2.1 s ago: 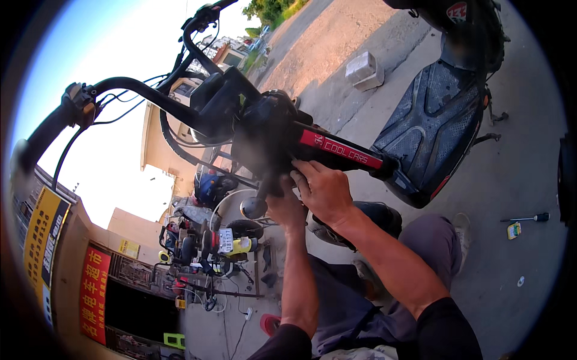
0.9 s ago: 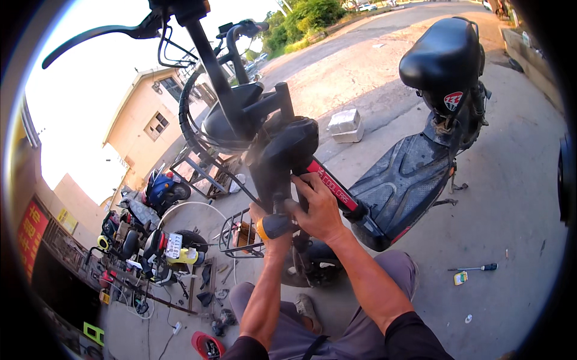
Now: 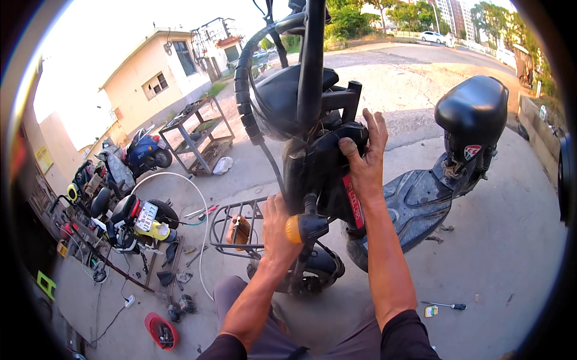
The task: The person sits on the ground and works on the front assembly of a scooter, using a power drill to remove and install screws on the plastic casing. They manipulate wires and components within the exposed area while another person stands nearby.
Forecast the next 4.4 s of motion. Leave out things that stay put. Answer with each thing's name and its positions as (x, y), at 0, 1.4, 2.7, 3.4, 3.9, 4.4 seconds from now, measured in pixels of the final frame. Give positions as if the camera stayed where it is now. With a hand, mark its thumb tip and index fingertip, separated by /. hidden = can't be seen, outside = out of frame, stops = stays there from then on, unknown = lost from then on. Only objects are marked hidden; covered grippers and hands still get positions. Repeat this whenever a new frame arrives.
black plastic casing with amber turn signal: (323, 169) (325, 168) (337, 175) (324, 168) (317, 159) (311, 157)
left hand: (310, 216)/(281, 199) (304, 213)/(280, 198) (302, 214)/(283, 191) (306, 215)/(285, 193) (296, 215)/(284, 202) (286, 213)/(282, 208)
right hand: (337, 140)/(364, 114) (327, 147)/(377, 120) (347, 161)/(368, 119) (334, 162)/(375, 122) (312, 182)/(349, 134) (310, 179)/(342, 143)

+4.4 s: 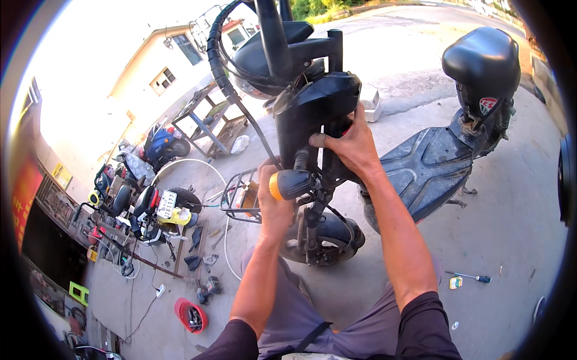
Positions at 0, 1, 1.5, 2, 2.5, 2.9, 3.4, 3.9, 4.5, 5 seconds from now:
black plastic casing with amber turn signal: (311, 117) (312, 115) (315, 113) (325, 119) (325, 116) (315, 115) (305, 116) (296, 111) (286, 110) (287, 111)
left hand: (292, 178)/(287, 173) (298, 165)/(285, 145) (299, 171)/(284, 144) (306, 187)/(283, 160) (311, 186)/(282, 158) (320, 174)/(282, 152) (306, 160)/(276, 153) (297, 158)/(262, 144) (292, 162)/(270, 151) (294, 165)/(268, 150)
right hand: (311, 140)/(342, 100) (310, 135)/(347, 108) (309, 137)/(344, 108) (315, 140)/(341, 105) (316, 140)/(341, 106) (312, 142)/(344, 111) (314, 141)/(327, 110) (346, 120)/(342, 116) (320, 199)/(308, 170) (309, 195)/(305, 157)

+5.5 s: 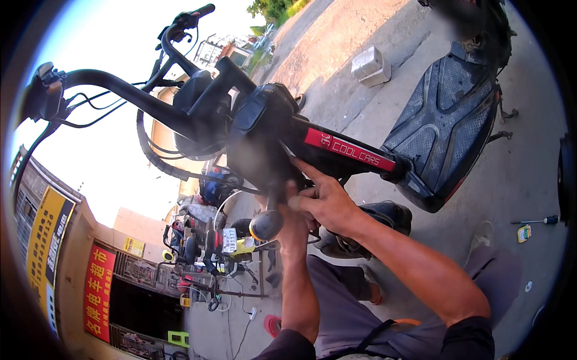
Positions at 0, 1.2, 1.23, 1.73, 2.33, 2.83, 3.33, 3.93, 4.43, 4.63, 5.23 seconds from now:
black plastic casing with amber turn signal: (260, 142) (242, 148) (243, 148) (238, 147) (239, 152) (236, 150) (238, 151) (247, 149) (265, 140) (271, 140) (288, 148)
left hand: (292, 185)/(276, 184) (281, 182)/(272, 186) (281, 182)/(273, 186) (283, 182)/(277, 192) (282, 181)/(276, 184) (280, 183)/(272, 183) (280, 182)/(267, 181) (288, 177)/(275, 179) (288, 184)/(273, 180) (295, 182)/(277, 181) (307, 184)/(270, 174)
right hand: (295, 202)/(294, 161) (303, 200)/(301, 179) (303, 200)/(300, 180) (302, 203)/(301, 183) (302, 209)/(299, 186) (304, 203)/(296, 184) (305, 205)/(299, 185) (302, 203)/(299, 180) (293, 183)/(284, 161) (295, 178)/(286, 160) (302, 183)/(293, 153)

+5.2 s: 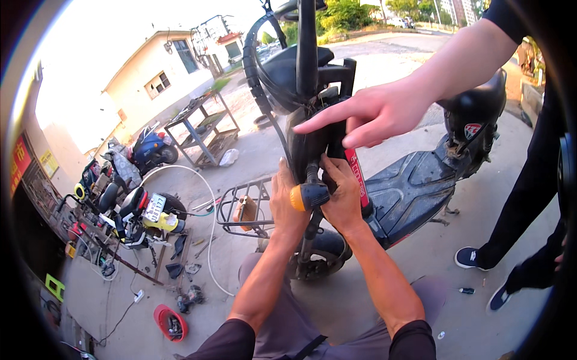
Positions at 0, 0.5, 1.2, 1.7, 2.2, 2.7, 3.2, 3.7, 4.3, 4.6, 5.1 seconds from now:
black plastic casing with amber turn signal: (317, 148) (325, 142) (327, 141) (331, 140) (330, 138) (333, 135) (331, 135) (334, 137) (328, 141) (330, 140) (326, 135)
left hand: (309, 184)/(283, 160) (308, 181)/(284, 158) (293, 202)/(290, 171) (290, 207)/(290, 172) (306, 195)/(292, 174) (290, 199)/(288, 185) (308, 192)/(289, 181) (297, 198)/(288, 181) (293, 193)/(288, 179) (299, 194)/(292, 179) (294, 193)/(289, 177)
right hand: (315, 181)/(322, 154) (306, 180)/(331, 146) stops

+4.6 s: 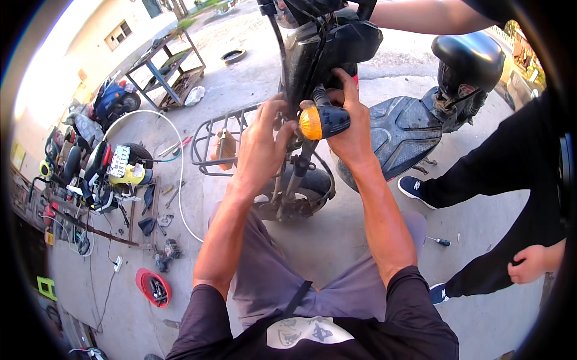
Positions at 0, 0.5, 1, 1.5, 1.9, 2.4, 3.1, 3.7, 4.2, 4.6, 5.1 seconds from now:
black plastic casing with amber turn signal: (334, 65) (327, 61) (321, 56) (315, 55) (310, 53) (307, 59) (304, 58) (310, 51) (316, 58) (330, 64) (344, 64)
left hand: (293, 124)/(284, 106) (284, 123)/(279, 105) (290, 116)/(278, 98) (272, 111)/(267, 88) (274, 112)/(262, 90) (271, 111)/(262, 86) (271, 117)/(265, 80) (282, 120)/(265, 85) (287, 117)/(278, 90) (291, 118)/(284, 98) (301, 94)/(291, 67)
right hand: (301, 110)/(335, 72) (321, 107)/(332, 73) (303, 115)/(328, 75) (312, 113)/(322, 73) (319, 108)/(317, 76) (329, 97)/(319, 74) (327, 83)/(314, 72) (323, 85)/(315, 72) (316, 92)/(322, 75) (312, 95)/(329, 78) (328, 106)/(337, 80)

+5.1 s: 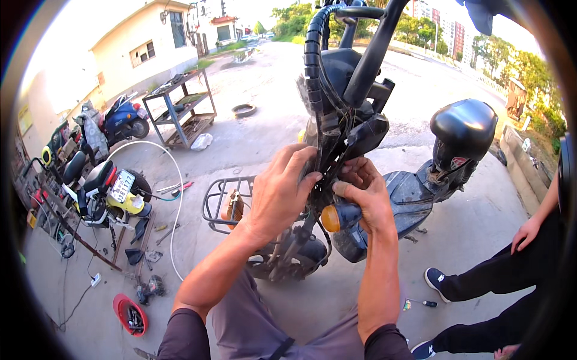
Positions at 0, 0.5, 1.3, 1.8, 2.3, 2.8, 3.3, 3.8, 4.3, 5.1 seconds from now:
black plastic casing with amber turn signal: (353, 151) (357, 156) (362, 160) (360, 171) (365, 172) (380, 181) (375, 175) (351, 161) (340, 153) (342, 156)
left hand: (314, 176)/(310, 152) (325, 165)/(322, 138) (337, 147)/(336, 127) (332, 158)/(325, 136) (316, 199)/(315, 187) (322, 192)/(322, 181) (329, 177)/(322, 164) (317, 179)/(301, 170) (303, 189)/(312, 174) (328, 179)/(297, 138)
right hand: (336, 188)/(346, 164) (340, 197)/(346, 169) (346, 198)/(350, 169) (349, 201)/(352, 166) (355, 202)/(357, 167) (375, 211)/(374, 171) (366, 212)/(366, 181) (338, 199)/(341, 174) (328, 179)/(335, 157) (334, 171)/(342, 155)

